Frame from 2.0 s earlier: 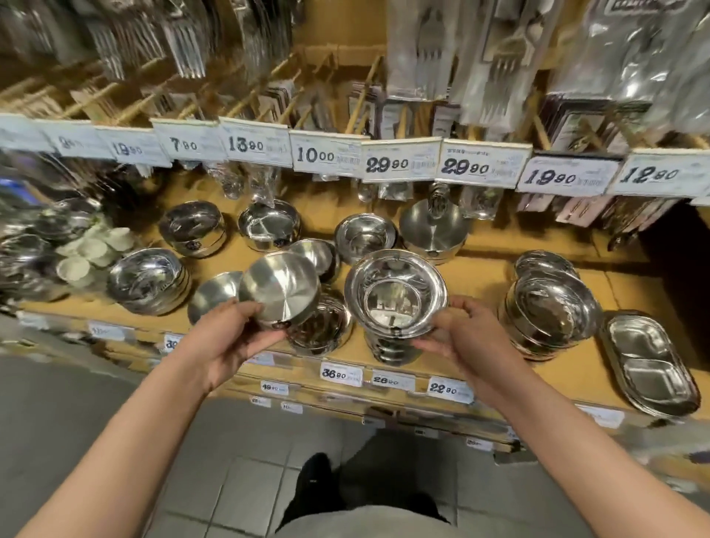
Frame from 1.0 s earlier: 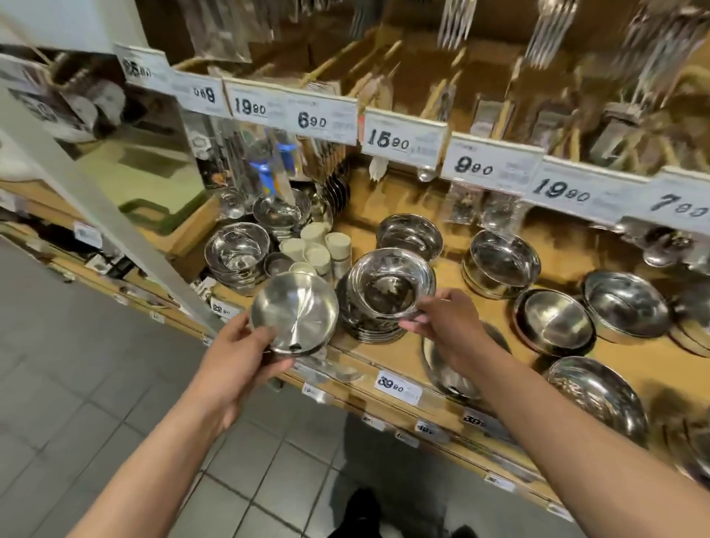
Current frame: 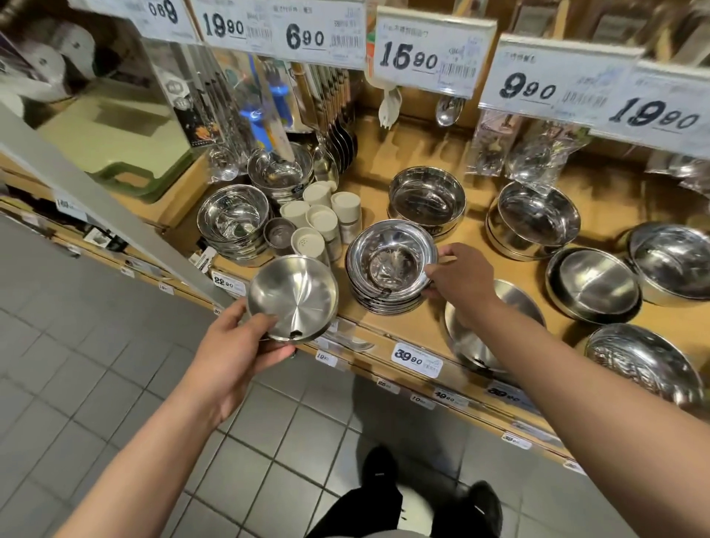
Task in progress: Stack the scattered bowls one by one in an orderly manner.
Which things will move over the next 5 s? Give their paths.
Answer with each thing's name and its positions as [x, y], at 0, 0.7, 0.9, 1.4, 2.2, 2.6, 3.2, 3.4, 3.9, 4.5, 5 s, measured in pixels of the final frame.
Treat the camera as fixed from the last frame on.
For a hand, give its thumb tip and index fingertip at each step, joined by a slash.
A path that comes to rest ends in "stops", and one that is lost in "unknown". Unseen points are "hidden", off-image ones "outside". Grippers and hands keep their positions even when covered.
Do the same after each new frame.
small brushed steel bowl: [293, 297] [289, 308] [305, 303] [661, 333] outside outside outside outside outside outside outside
left hand: [275, 317]/[279, 300] [274, 327]/[276, 313] [287, 323]/[294, 308] [616, 337]/[613, 330] outside outside outside outside outside outside outside
right hand: [429, 270]/[431, 261] [423, 265]/[432, 268] [442, 257]/[447, 261] outside outside outside outside outside outside outside outside

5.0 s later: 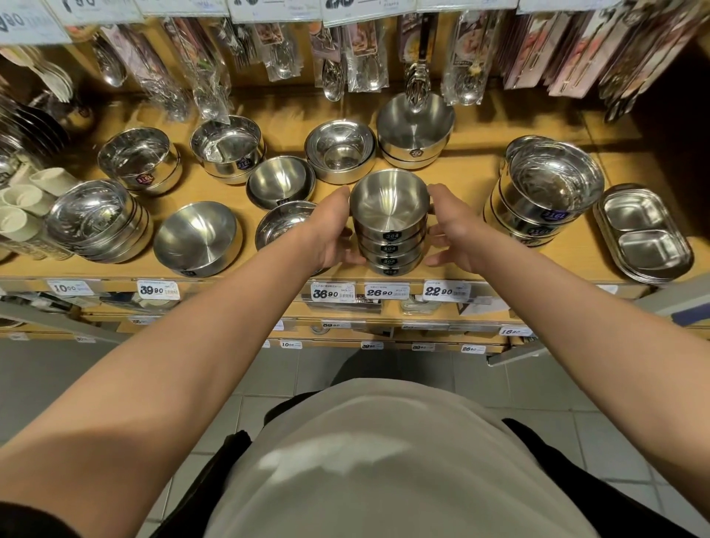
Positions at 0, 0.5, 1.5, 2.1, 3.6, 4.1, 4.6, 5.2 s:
small brushed steel bowl: [389, 203] [394, 185] [398, 164] [390, 166] stops
stack of small brushed steel bowls: [390, 254] [395, 233] [396, 210] [411, 210] stops
polished 316L steel bowl: [525, 145] [525, 145] [525, 145] [525, 145] [545, 148] [612, 131] [633, 121] [584, 152]
left hand: [359, 193]/[373, 208] [369, 169]/[384, 187] [370, 148]/[387, 162] [339, 181]/[347, 184] [451, 203]/[460, 205] [472, 180]/[485, 178] [530, 109]/[527, 123] [525, 148]/[521, 161]
right hand: [428, 188]/[413, 211] [422, 169]/[409, 189] [429, 151]/[411, 163] [449, 198]/[439, 203] [548, 167]/[550, 171] [628, 152]/[621, 158] [665, 132]/[655, 130] [608, 160]/[602, 145]

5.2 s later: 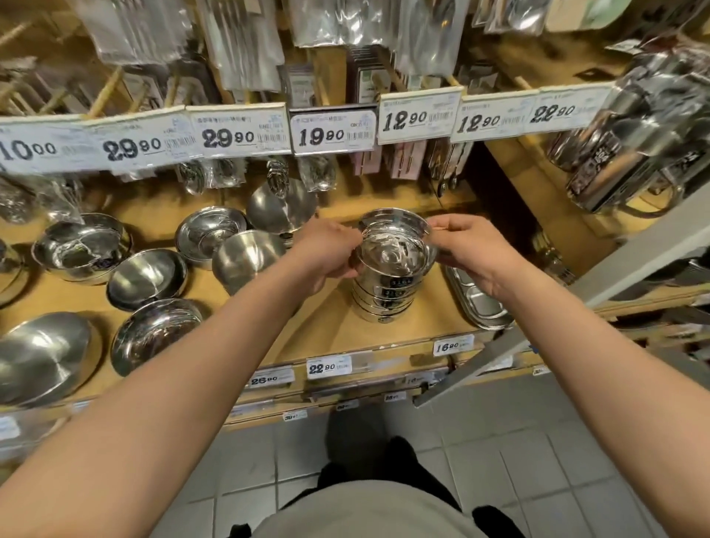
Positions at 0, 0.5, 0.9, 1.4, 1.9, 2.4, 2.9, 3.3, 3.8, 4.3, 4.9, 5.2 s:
polished 316L steel bowl: [394, 246] [397, 250] [397, 252] [399, 254] [398, 251] [395, 247] [395, 235] [403, 224] stops
stack of polished 316L steel bowls: [385, 297] [385, 297] [385, 297] [391, 299] [391, 297] [390, 295] [388, 285] [395, 273] [396, 264] stops
large brushed steel bowl: [281, 207] [281, 207] [281, 207] [281, 207] [281, 207] [281, 207] [281, 207] [281, 207] [281, 207] [281, 207] [282, 210] [285, 221]
left hand: [357, 239]/[359, 248] [362, 236]/[364, 248] [361, 229]/[362, 246] [350, 239]/[365, 255] [356, 242]/[367, 256] [344, 238]/[360, 255] [356, 250]/[371, 258] [361, 237]/[378, 250] [312, 323]/[320, 319] [194, 318]/[200, 313] [152, 284]/[162, 281] [168, 272]/[178, 268]
right hand: [422, 245]/[417, 231] [426, 252]/[420, 238] [425, 249]/[423, 236] [429, 239]/[415, 248] [433, 242]/[413, 247] [432, 236]/[415, 247] [424, 241]/[403, 252] [430, 235]/[413, 242] [391, 321]/[386, 326] [322, 259]/[317, 262] [288, 220]/[302, 220] [303, 240]/[301, 237]

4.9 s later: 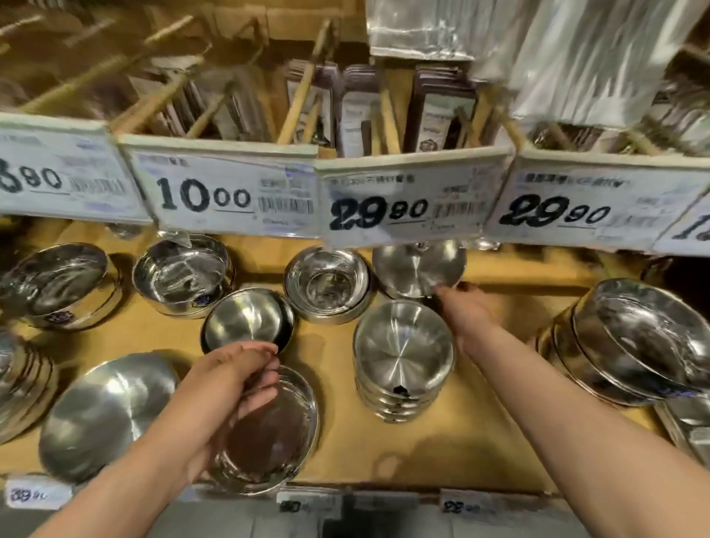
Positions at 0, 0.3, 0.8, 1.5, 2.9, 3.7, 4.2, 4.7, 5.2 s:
large brushed steel bowl: [418, 264] [422, 281] [448, 288] [467, 309] [485, 299] [490, 329] [506, 378] [512, 400] [509, 411]
shiny wide-rimmed steel bowl with sticker: hidden hidden [416, 281] [416, 281] [416, 281] [416, 281] [416, 281] [436, 286] [447, 296]
left hand: [265, 352]/[278, 349] [286, 337]/[297, 333] [304, 319]/[316, 312] [293, 336]/[302, 329] [337, 306]/[344, 300] [341, 307]/[347, 302] [377, 291]/[389, 276] [395, 283]/[395, 268] [404, 276]/[396, 279]
right hand: [428, 281]/[441, 281] [444, 310]/[442, 306] [467, 318]/[465, 318] [476, 346]/[474, 346] [493, 334]/[499, 333] [496, 378]/[516, 357] [509, 429]/[546, 392] [517, 459]/[564, 433] [515, 471]/[558, 443]

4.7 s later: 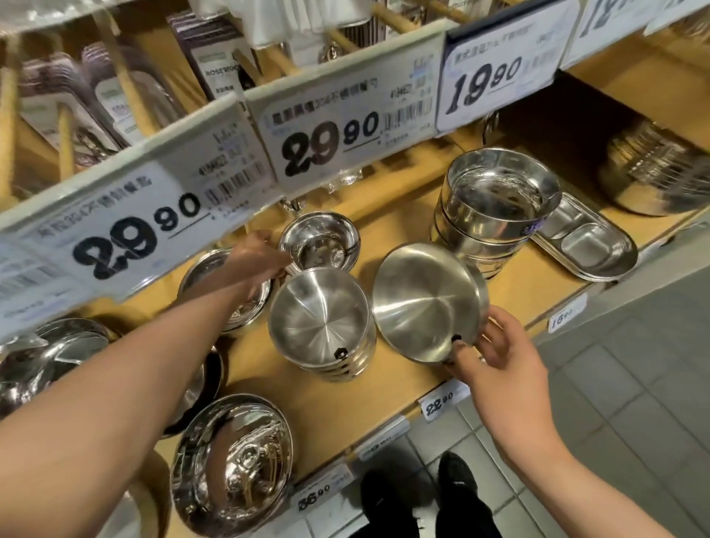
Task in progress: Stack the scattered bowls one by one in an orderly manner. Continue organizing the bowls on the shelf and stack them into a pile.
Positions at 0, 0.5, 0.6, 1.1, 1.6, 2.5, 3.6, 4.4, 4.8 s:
large brushed steel bowl: [429, 303] [432, 313] [432, 313] [440, 320] [453, 335] [386, 500] outside outside outside
shiny wide-rimmed steel bowl with sticker: [319, 244] [335, 247] [331, 249] [264, 266] [188, 347] outside outside outside outside
left hand: [294, 256]/[287, 241] [299, 245]/[294, 251] [294, 250]/[290, 250] [242, 269]/[239, 271] [153, 366]/[149, 365] outside outside outside outside
right hand: [455, 345]/[475, 305] [459, 354]/[475, 315] [458, 357]/[475, 315] [466, 362]/[479, 321] [490, 380]/[502, 343] [442, 502]/[445, 503] outside outside outside

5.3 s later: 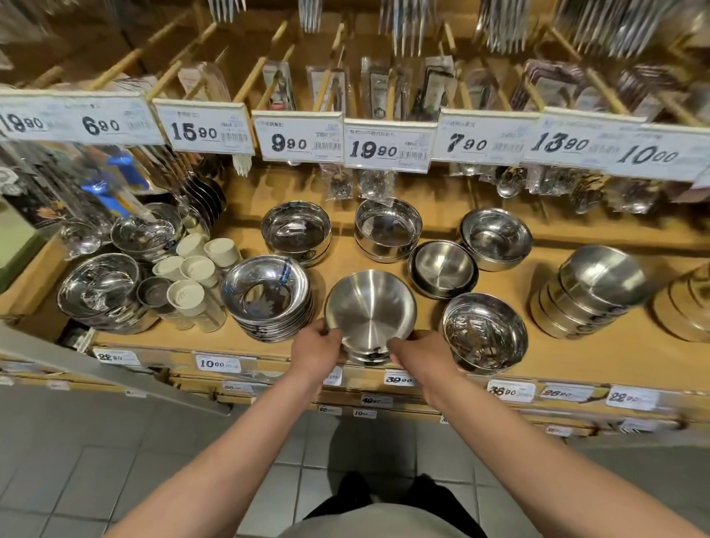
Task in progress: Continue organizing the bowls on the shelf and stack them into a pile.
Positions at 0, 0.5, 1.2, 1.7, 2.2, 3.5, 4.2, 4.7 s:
shiny wide-rimmed steel bowl with sticker: [265, 289] [265, 289] [265, 289] [265, 289] [267, 287] [263, 267] [270, 282] [273, 282]
left hand: [338, 333]/[346, 328] [340, 329]/[349, 323] [354, 320]/[346, 310] [285, 344]/[293, 347] [232, 296]/[226, 299] [230, 274]/[227, 269] [230, 270]/[236, 269] [227, 294]/[233, 296]
right hand: [389, 345]/[393, 343] [466, 355]/[465, 368] [501, 362]/[490, 374] [363, 348]/[356, 345] [293, 298]/[302, 307] [285, 270]/[297, 272] [293, 296]/[303, 288] [299, 295]/[308, 296]

